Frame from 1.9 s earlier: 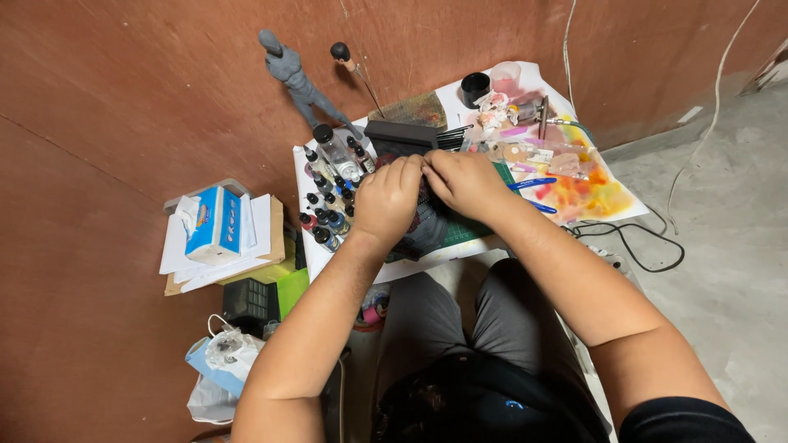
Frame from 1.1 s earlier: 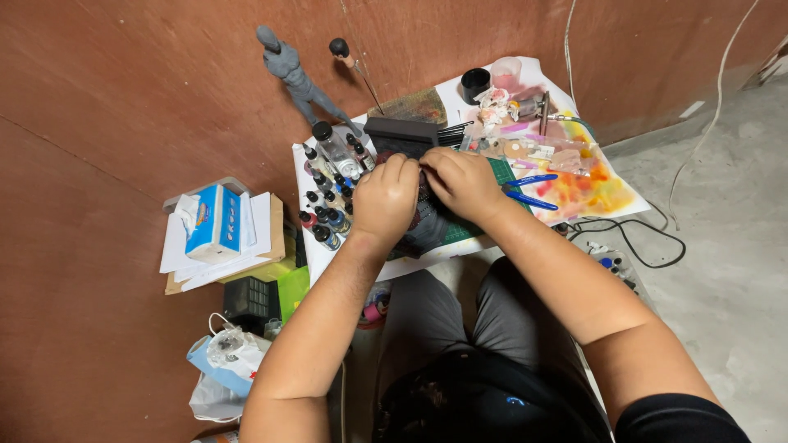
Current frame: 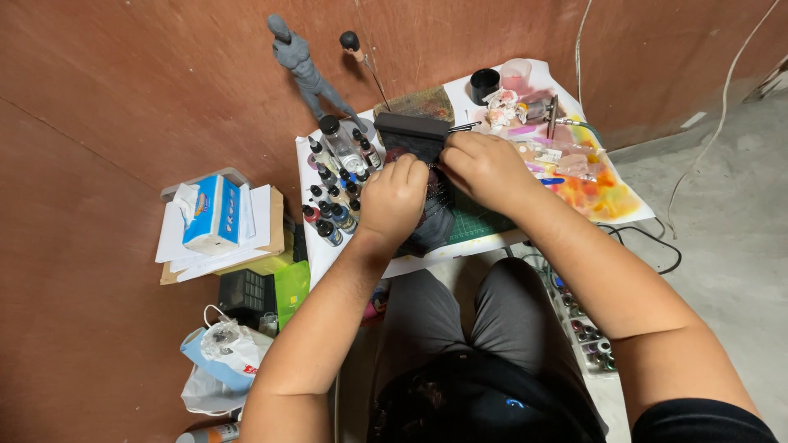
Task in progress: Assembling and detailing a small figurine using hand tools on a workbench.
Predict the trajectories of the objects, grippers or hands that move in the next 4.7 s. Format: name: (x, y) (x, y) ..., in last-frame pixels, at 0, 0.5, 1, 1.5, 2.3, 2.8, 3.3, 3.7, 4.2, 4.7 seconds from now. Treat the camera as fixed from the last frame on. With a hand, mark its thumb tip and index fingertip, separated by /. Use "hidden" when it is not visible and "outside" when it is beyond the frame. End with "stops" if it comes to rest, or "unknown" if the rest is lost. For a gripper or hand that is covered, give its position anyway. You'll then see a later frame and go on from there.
dark red chained figurine on black backdrop base: (422, 190) (422, 189) (424, 189) (416, 193) (409, 195) (400, 195) (398, 193) (397, 192) (403, 184) (407, 173)
thin metal wire: hidden (437, 159) (472, 122) (461, 112) (464, 120) (458, 153) (448, 155) (438, 147) (429, 172) (433, 171)
left hand: (420, 170)/(416, 178) (418, 170)/(415, 179) (427, 170)/(420, 169) (424, 121)/(443, 116) (435, 131)/(441, 126) (443, 146)/(434, 141) (446, 140)/(429, 143) (441, 135)/(428, 142) (405, 188)/(404, 179) (420, 181)/(417, 177)
right hand: (442, 163)/(448, 158) (444, 155)/(442, 155) (484, 110)/(472, 103) (461, 93)/(453, 91) (470, 117)/(478, 111) (475, 153)/(476, 165) (488, 137)/(476, 152) (459, 142)/(456, 156) (462, 142)/(457, 155) (455, 147)/(455, 159)

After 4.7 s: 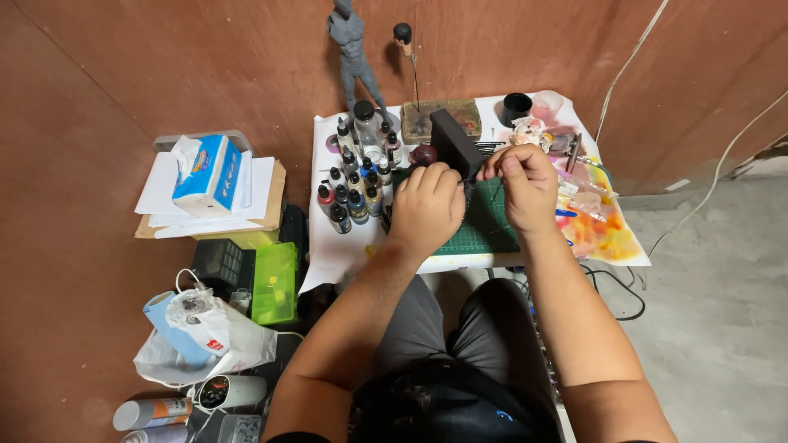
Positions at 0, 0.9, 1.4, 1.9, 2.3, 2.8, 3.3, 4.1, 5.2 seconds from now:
dark red chained figurine on black backdrop base: (448, 175) (453, 179) (455, 178) (454, 177) (457, 177) (457, 183) (456, 183) (454, 184) (475, 176)
thin metal wire: (478, 178) hidden hidden hidden hidden hidden hidden hidden (489, 139)
left hand: (460, 185)/(457, 181) (464, 185)/(462, 180) (464, 181)/(464, 178) (465, 178)/(463, 174) (471, 176)/(471, 170) (474, 171)/(479, 145) (480, 175)/(478, 149) (483, 169)/(484, 150) (481, 166)/(491, 163)
right hand: (507, 159)/(501, 170) (473, 190)/(482, 176) (483, 178)/(481, 176) (488, 169)/(488, 163) (486, 165)/(490, 161) (491, 162)/(496, 159) (493, 158)/(494, 154) (490, 159)/(492, 156) (511, 123)/(512, 116)

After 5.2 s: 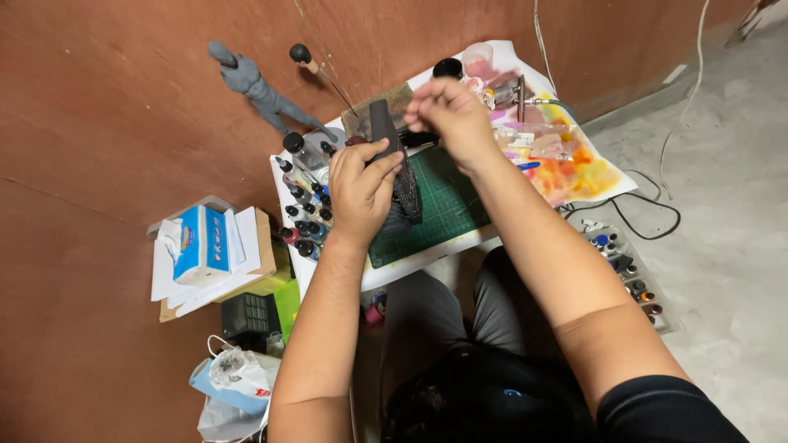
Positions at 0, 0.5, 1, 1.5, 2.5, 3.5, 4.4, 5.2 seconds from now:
dark red chained figurine on black backdrop base: (392, 175) (391, 171) (391, 172) (390, 172) (388, 179) (390, 186) (383, 191) (392, 177)
thin metal wire: (404, 128) hidden hidden hidden (447, 145) (432, 138) (425, 140) hidden
left hand: (395, 162)/(400, 157) (394, 164)/(398, 157) (393, 164)/(397, 157) (393, 166)/(396, 158) (434, 140)/(437, 148) (430, 125)/(435, 135) (428, 121)/(431, 127) (325, 208)/(324, 196)
right hand: (419, 104)/(415, 97) (397, 133)/(387, 130) (387, 116)/(380, 108) (386, 113)/(382, 112) (383, 115)/(378, 109) (426, 158)/(424, 129) (429, 149)/(427, 137) (428, 109)/(430, 114)

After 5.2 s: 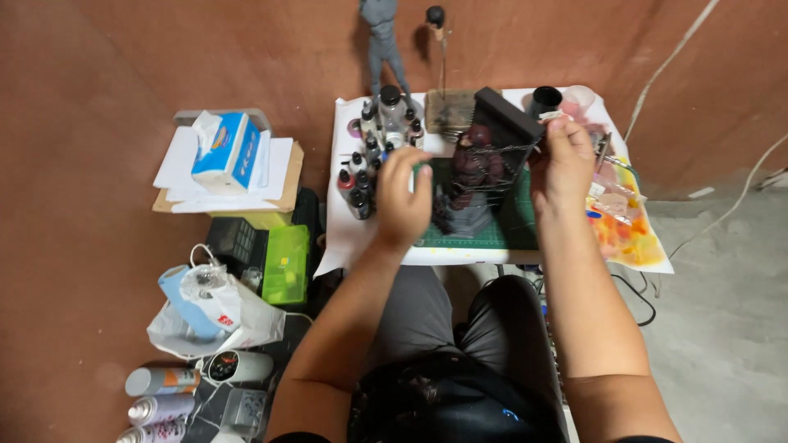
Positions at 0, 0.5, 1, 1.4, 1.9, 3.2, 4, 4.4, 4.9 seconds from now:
thin metal wire: hidden hidden hidden hidden hidden hidden hidden (558, 120) (530, 199)
left hand: (424, 166)/(431, 155) (434, 186)/(439, 169) (460, 168)/(458, 166) (459, 169)/(456, 168) (460, 168)/(457, 165) (456, 202)/(448, 176) stops
right hand: (554, 119)/(551, 125) (540, 90)/(542, 97) (544, 87)/(544, 97) (550, 86)/(547, 98) (557, 85)/(553, 93) (541, 82)/(543, 86) (552, 80)/(552, 86) (583, 100)/(581, 109) (577, 143)/(569, 148)

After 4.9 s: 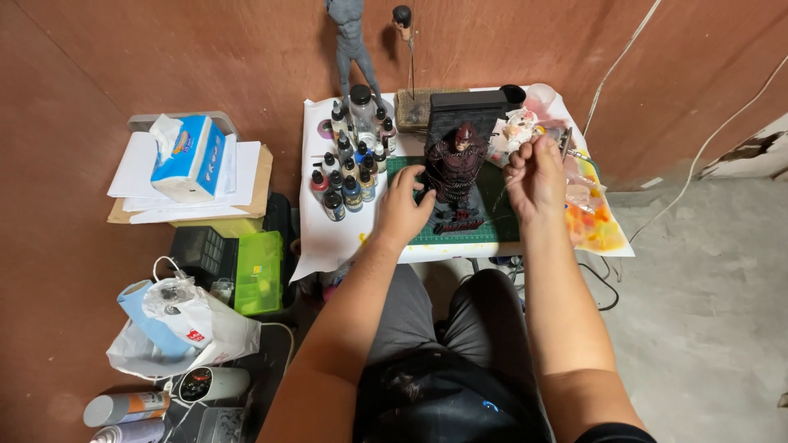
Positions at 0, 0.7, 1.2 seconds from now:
thin metal wire: (502, 192) (488, 156) (483, 165)
left hand: (430, 197)/(420, 172) (439, 161)/(439, 160) (434, 169)/(431, 175)
right hand: (543, 137)/(536, 141) (490, 160)/(492, 153) (492, 163)/(490, 162)

